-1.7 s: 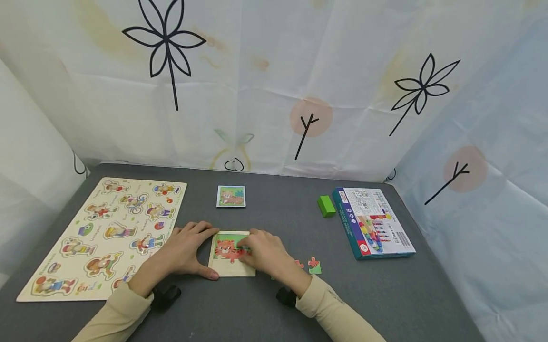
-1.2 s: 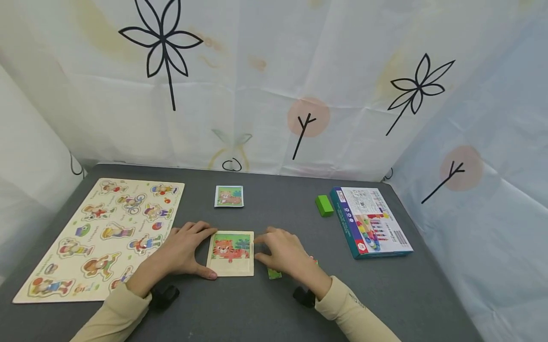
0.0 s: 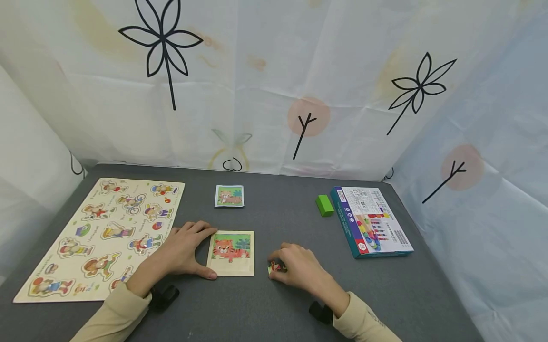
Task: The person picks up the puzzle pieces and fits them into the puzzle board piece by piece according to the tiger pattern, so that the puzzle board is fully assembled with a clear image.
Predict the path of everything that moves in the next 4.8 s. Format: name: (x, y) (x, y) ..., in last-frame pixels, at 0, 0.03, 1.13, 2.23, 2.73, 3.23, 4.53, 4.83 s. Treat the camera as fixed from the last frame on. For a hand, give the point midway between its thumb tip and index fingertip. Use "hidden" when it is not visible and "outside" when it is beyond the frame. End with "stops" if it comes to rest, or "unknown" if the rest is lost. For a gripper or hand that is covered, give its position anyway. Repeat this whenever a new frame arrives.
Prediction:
green corner jigsaw piece: (276, 268) (276, 268) (272, 269) (269, 271) (256, 266) (223, 262) (219, 265) (219, 265)
right hand: (267, 272) (267, 273) (264, 275) (263, 276) (248, 271) (218, 267) stops

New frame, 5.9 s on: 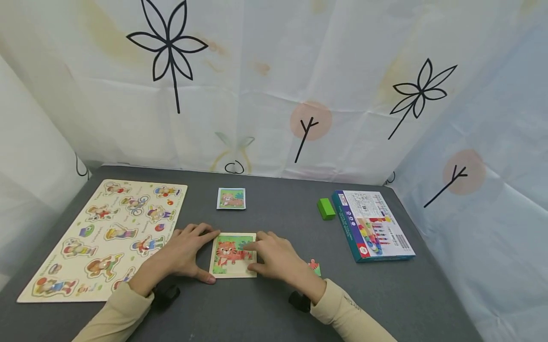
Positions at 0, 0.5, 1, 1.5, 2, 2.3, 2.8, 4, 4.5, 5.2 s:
orange and green edge jigsaw piece: (294, 269) (294, 269) (294, 269) (293, 270) (293, 269) (291, 271) (274, 265) (232, 265) stops
right hand: (244, 262) (277, 265) (292, 275) (288, 275) (287, 275) (284, 276) (269, 268) (225, 269) (225, 270) (243, 265)

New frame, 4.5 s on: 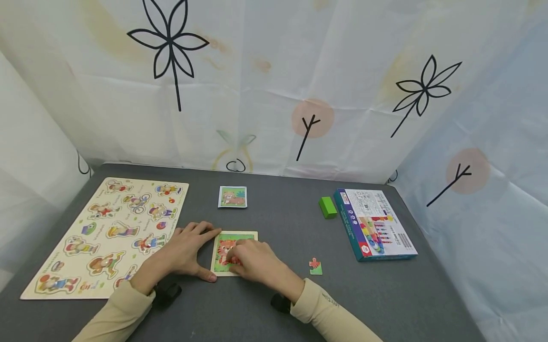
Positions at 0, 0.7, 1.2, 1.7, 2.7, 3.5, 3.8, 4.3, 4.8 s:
orange and green corner jigsaw piece: (315, 267) (315, 267) (315, 267) (315, 267) (314, 267) (289, 260) (269, 260) (248, 262) (248, 264)
right hand: (226, 268) (244, 263) (284, 262) (305, 270) (309, 273) (281, 264) (262, 265) (241, 267) (240, 268)

